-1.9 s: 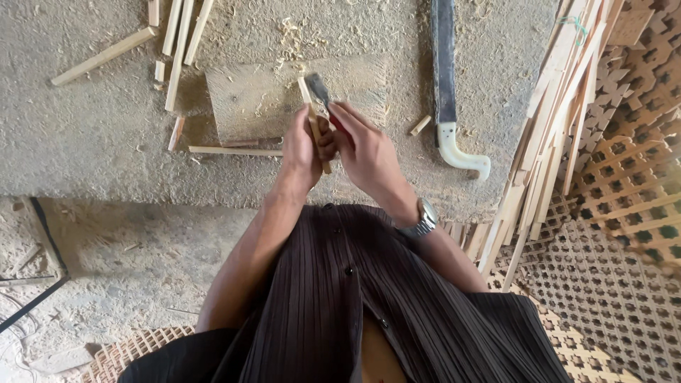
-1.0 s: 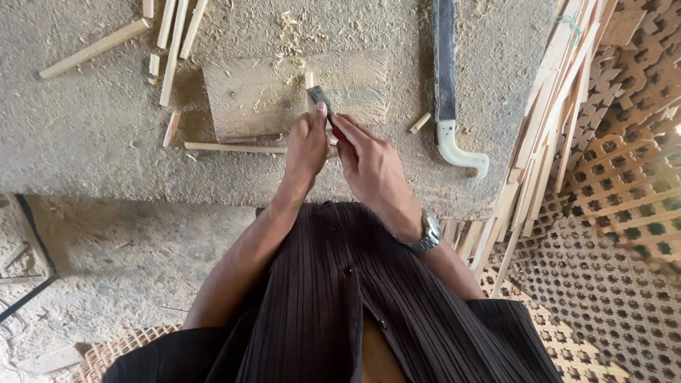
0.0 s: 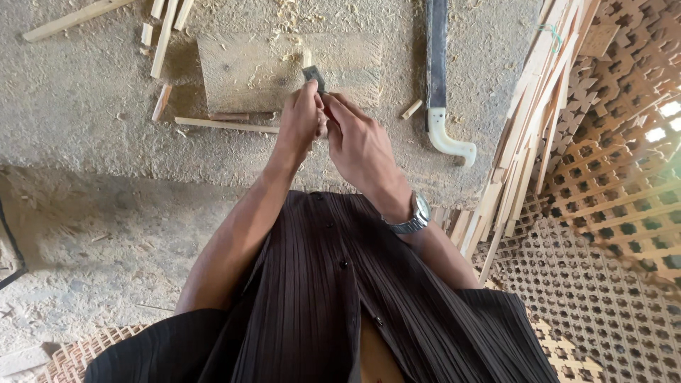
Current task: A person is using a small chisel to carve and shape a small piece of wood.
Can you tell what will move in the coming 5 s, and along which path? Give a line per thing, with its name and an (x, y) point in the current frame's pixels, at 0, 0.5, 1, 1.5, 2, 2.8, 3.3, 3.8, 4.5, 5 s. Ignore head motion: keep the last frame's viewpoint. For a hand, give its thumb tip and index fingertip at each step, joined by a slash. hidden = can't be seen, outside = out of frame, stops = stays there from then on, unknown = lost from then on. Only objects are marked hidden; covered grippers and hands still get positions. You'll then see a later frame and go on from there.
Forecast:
red-handled chisel: (326, 105) (321, 95) (317, 84) (316, 98) (315, 92) (313, 84) (306, 85) (310, 77) (315, 88) (310, 80)
short pale wooden stick: (313, 94) (311, 89) (306, 89) (305, 93) (305, 86) (295, 94) (295, 83) (294, 88) (298, 84) (299, 83)
left hand: (313, 81)/(323, 107) (312, 78)/(322, 109) (297, 77)/(307, 109) (306, 85)/(317, 107) (303, 76)/(310, 109) (296, 65)/(292, 106) (304, 65)/(288, 101) (295, 58)/(294, 100) (311, 66)/(302, 103) (306, 58)/(294, 102)
right hand: (331, 122)/(316, 100) (326, 114)/(320, 89) (319, 103)/(313, 76) (322, 124)/(310, 94) (318, 119)/(310, 91) (313, 99)/(308, 74) (313, 112)/(304, 79) (312, 98)/(304, 67) (320, 109)/(314, 81) (313, 104)/(305, 73)

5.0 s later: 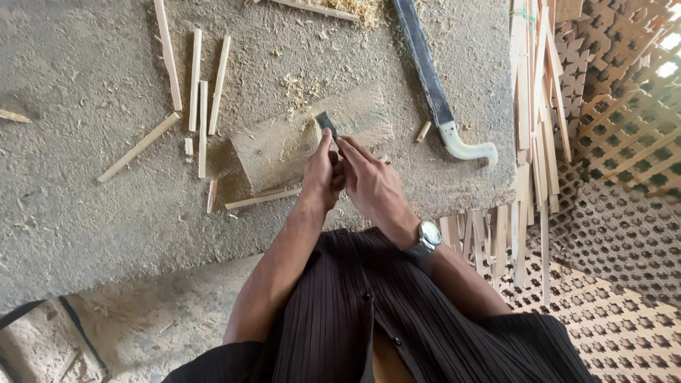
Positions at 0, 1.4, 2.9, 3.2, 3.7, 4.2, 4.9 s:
red-handled chisel: (338, 145) (337, 151) (352, 165) (358, 153) (319, 95) stops
short pale wooden stick: (328, 149) (323, 154) (299, 110) (301, 102) (300, 105) (301, 100) (297, 100)
left hand: (329, 128)/(328, 166) (326, 132)/(322, 168) (307, 128)/(296, 106) (306, 119)/(294, 97) (305, 118)/(295, 100) (307, 115)/(295, 98) (305, 112)/(294, 98)
right hand: (347, 163)/(332, 140) (348, 172)/(334, 149) (367, 202)/(357, 163) (369, 178)/(367, 158) (326, 120)/(319, 98) (320, 118)/(312, 98) (322, 127)/(312, 104)

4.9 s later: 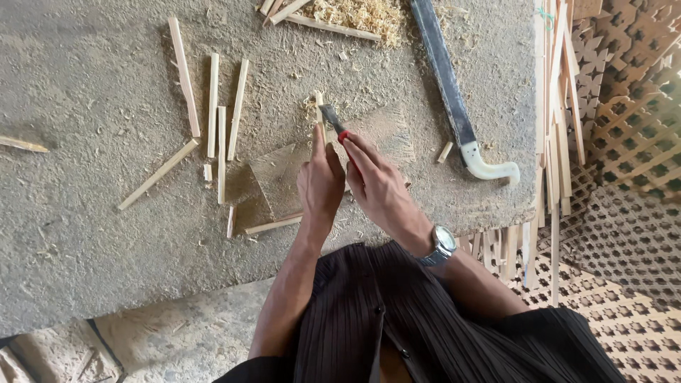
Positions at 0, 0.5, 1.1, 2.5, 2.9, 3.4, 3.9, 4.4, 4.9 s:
red-handled chisel: (345, 137) (342, 133) (336, 119) (343, 130) (348, 133) (348, 132) (349, 136) (346, 129) (348, 130)
left hand: (330, 146)/(317, 128) (330, 148)/(318, 129) (329, 146)/(319, 128) (342, 153)/(325, 125) (341, 156)/(326, 125) (344, 153)/(328, 124) (345, 151)/(326, 125) (343, 150)/(326, 125) (337, 149)/(324, 129)
right hand: (351, 168)/(340, 144) (350, 162)/(339, 138) (347, 153)/(333, 123) (348, 149)/(338, 135) (356, 151)/(346, 136) (352, 152)/(342, 137) (353, 160)/(343, 141) (352, 153)/(341, 134) (355, 156)/(346, 137)

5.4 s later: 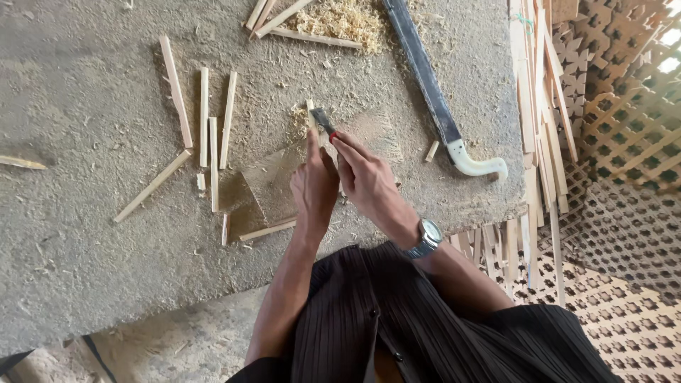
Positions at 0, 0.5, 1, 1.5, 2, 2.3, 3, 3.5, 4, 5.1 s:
red-handled chisel: (334, 137) (328, 131) (329, 132) (333, 136) (331, 132) (331, 125) (332, 129) (334, 133) (329, 127) (329, 123)
left hand: (323, 150)/(309, 133) (325, 152)/(311, 131) (330, 154)/(311, 130) (337, 155)/(315, 130) (338, 154)/(314, 130) (335, 151)/(313, 128) (330, 156)/(313, 127) stops
right hand: (343, 159)/(330, 143) (336, 158)/(323, 137) (333, 154)/(323, 137) (338, 156)/(328, 141) (338, 152)/(327, 135) (338, 146)/(327, 130) (340, 150)/(329, 133) (342, 156)/(330, 138) (340, 153)/(326, 133) (340, 147)/(327, 127)

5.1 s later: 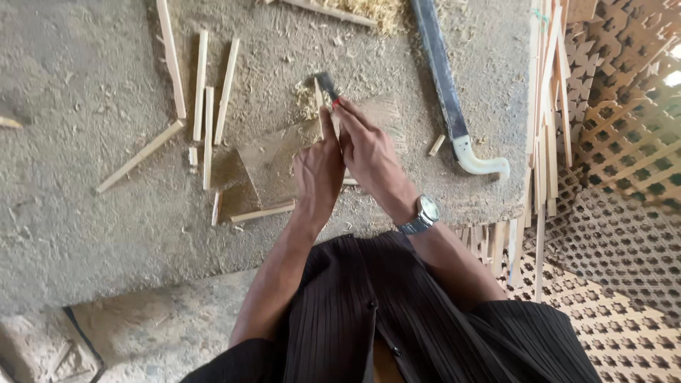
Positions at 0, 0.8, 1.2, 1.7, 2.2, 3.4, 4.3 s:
red-handled chisel: (337, 105) (337, 118) (336, 123) (336, 110) stops
left hand: (336, 143)/(321, 111) (323, 131)/(312, 114) (324, 132)/(314, 114) (327, 130)/(314, 111) (327, 131)/(313, 112) (318, 131)/(311, 114) (326, 132)/(316, 113)
right hand: (347, 133)/(335, 110) (343, 142)/(331, 122) (342, 148)/(329, 128) (343, 133)/(332, 115) (342, 133)/(330, 114) (340, 138)/(329, 117) (338, 139)/(327, 119)

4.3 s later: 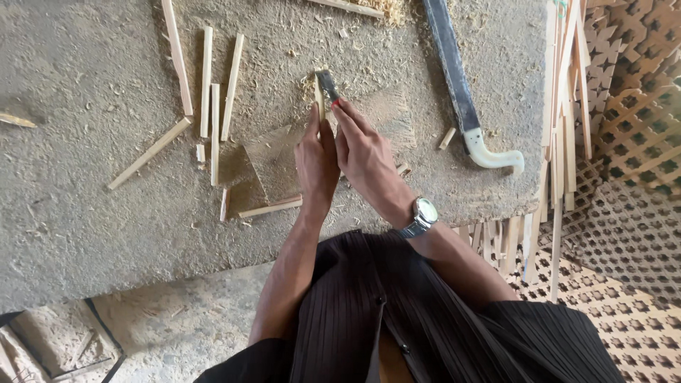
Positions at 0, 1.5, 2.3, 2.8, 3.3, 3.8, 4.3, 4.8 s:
red-handled chisel: (337, 104) (361, 117) (342, 114) (339, 108) (343, 113) (373, 162) (341, 145) (340, 149)
short pale wooden stick: (321, 111) (319, 110) (320, 112) (321, 116) (320, 114) (315, 123) (319, 141) (319, 138)
left hand: (330, 124)/(320, 105) (332, 127)/(314, 105) (325, 132)/(314, 109) (327, 132)/(315, 109) (326, 128)/(316, 112) (320, 141)/(306, 112) (328, 167)/(319, 139) (326, 166)/(318, 137)
right hand: (342, 131)/(331, 112) (375, 139)/(367, 111) (348, 134)/(338, 109) (344, 128)/(337, 106) (355, 133)/(346, 111) (381, 197)/(375, 160) (351, 176)/(345, 141) (347, 180)/(340, 148)

